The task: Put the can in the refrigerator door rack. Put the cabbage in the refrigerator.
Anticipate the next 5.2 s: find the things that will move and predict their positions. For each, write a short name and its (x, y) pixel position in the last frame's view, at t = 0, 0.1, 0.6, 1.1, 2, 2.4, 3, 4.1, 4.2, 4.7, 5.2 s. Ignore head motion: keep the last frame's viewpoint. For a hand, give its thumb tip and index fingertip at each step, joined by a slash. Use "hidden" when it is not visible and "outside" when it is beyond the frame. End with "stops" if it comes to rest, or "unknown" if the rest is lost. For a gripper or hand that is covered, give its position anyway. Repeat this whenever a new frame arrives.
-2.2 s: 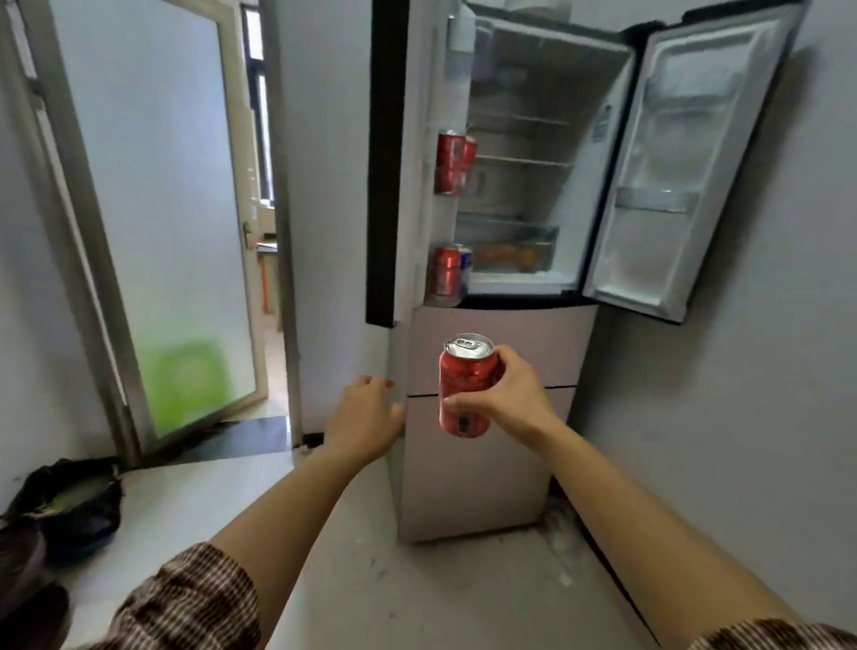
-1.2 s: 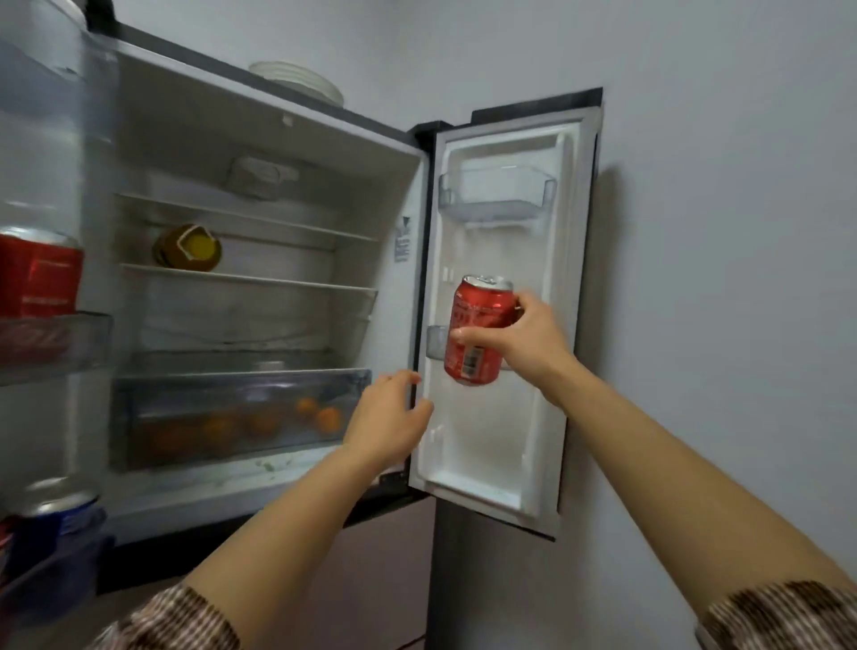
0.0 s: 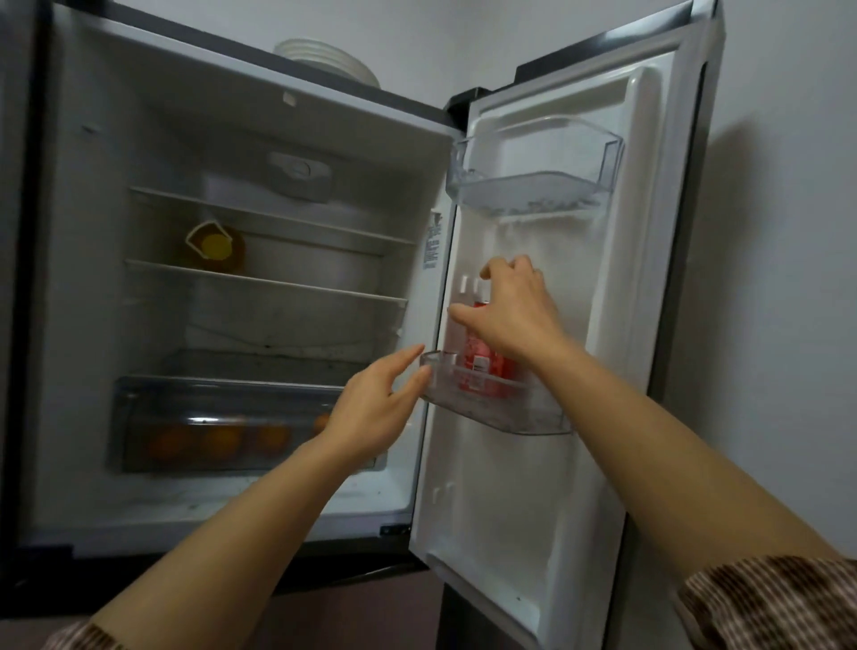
red soda can: (487, 351) (471, 369) stops
left hand: (427, 364)/(421, 336) (391, 374)/(387, 345) outside unknown
right hand: (449, 304)/(482, 272) (415, 300)/(438, 278) outside unknown

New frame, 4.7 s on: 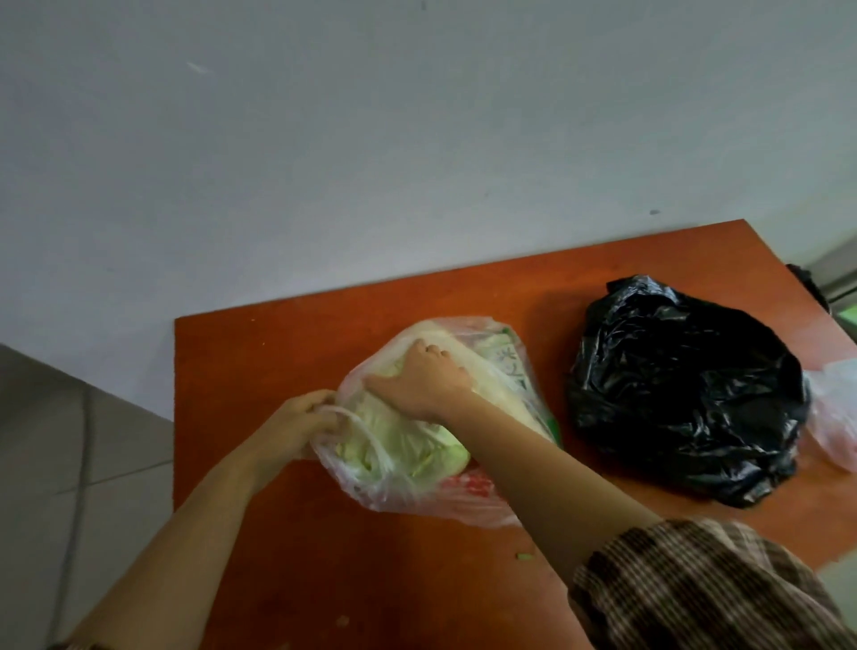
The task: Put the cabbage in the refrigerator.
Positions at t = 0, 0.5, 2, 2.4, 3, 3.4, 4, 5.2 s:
pale green cabbage: (399, 434) (414, 453) (506, 576) (666, 593) hidden hidden hidden hidden
large translucent plastic bag with red print: (439, 426) (454, 439) (445, 461) stops
left hand: (353, 421)/(361, 411) (347, 426)/(346, 441) (499, 533)/(483, 498) (600, 507)/(571, 478) outside unknown
right hand: (365, 374)/(416, 348) (409, 418)/(459, 359) (535, 575)/(537, 526) (719, 513)/(684, 503) unknown

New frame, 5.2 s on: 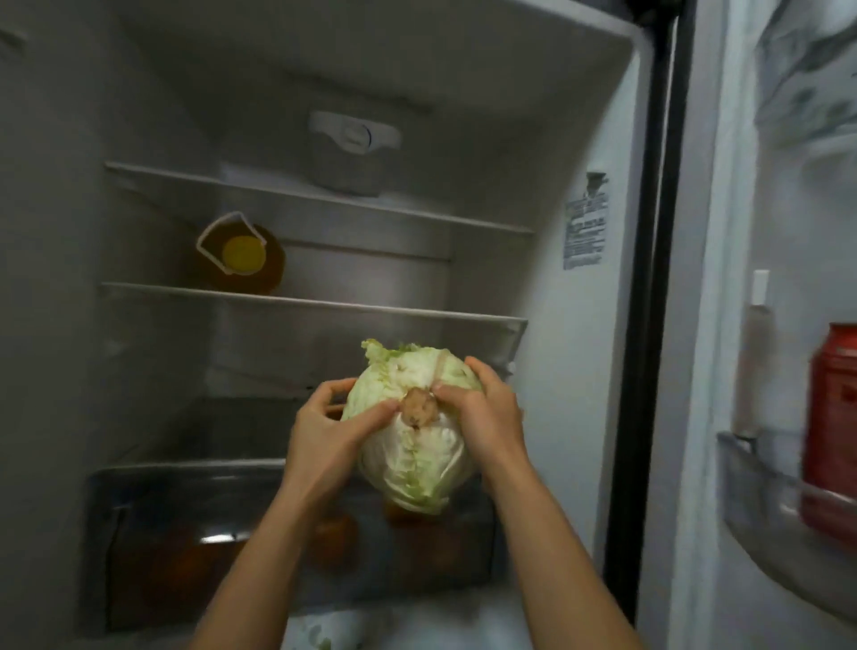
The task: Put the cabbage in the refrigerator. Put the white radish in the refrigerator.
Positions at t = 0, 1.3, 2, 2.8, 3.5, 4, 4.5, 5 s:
pale green cabbage: (414, 425) (415, 369) (402, 381) stops
left hand: (394, 406)/(369, 383) (402, 353)/(387, 344) (343, 462)/(341, 445) unknown
right hand: (430, 387)/(455, 350) (434, 366)/(437, 358) (407, 480)/(426, 438) unknown

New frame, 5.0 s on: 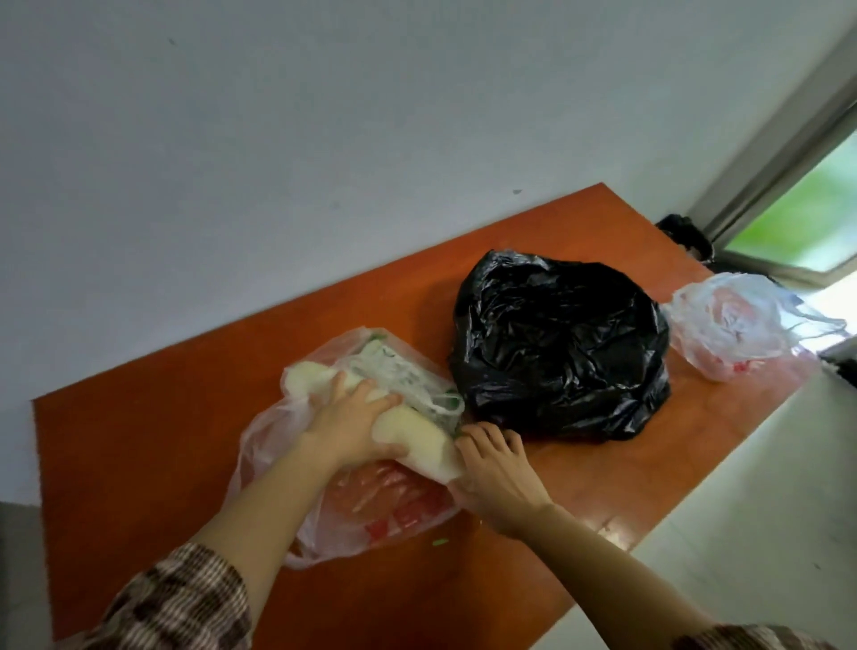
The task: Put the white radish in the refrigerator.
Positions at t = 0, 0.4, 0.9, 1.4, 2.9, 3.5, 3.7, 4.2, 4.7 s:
long white radish: (379, 422) (379, 420) (424, 408) (447, 332) hidden hidden hidden hidden hidden
large translucent plastic bag with red print: (348, 462) (354, 458) (363, 466) (387, 489) stops
left hand: (408, 449)/(402, 395) (385, 461)/(394, 392) (395, 435)/(400, 379) (476, 384)/(438, 304) unknown
right hand: (453, 481)/(458, 445) (441, 484)/(460, 451) (449, 440)/(476, 431) (476, 262)/(481, 242) unknown

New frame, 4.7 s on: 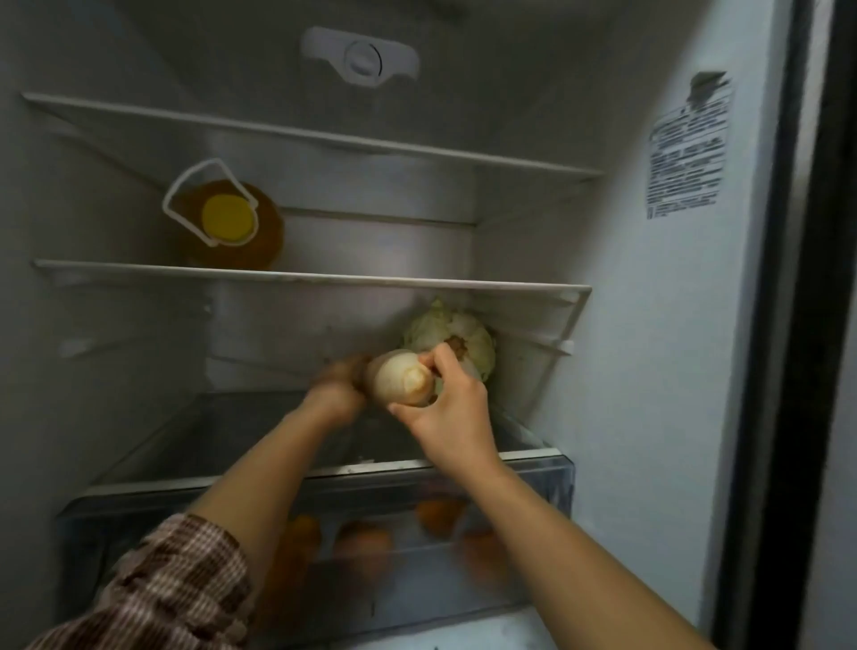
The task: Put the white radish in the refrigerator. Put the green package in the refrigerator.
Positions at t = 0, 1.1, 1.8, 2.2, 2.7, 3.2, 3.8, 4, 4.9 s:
long white radish: (398, 378) (363, 403) stops
left hand: (381, 392)/(379, 364) (349, 396)/(348, 393) unknown
right hand: (384, 406)/(414, 376) (401, 458)/(410, 412) unknown

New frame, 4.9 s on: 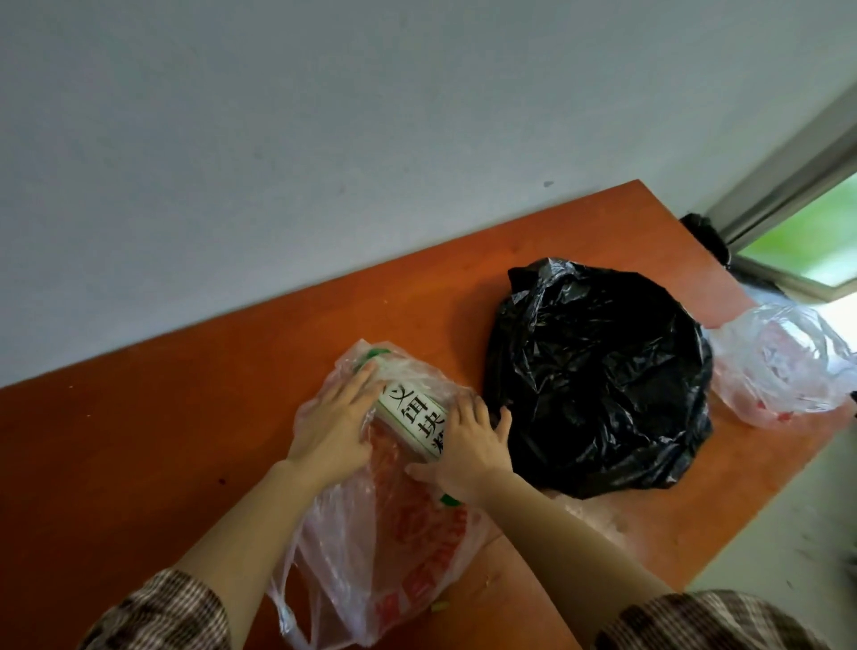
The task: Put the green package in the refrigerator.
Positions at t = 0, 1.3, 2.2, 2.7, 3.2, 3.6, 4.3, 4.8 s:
green and white food package: (416, 415) (526, 354) hidden hidden hidden hidden hidden hidden
large translucent plastic bag with red print: (379, 503) (410, 506) hidden hidden hidden hidden hidden hidden
left hand: (362, 430)/(386, 365) (395, 443)/(395, 395) outside unknown
right hand: (406, 464)/(451, 397) (518, 371)/(510, 359) unknown

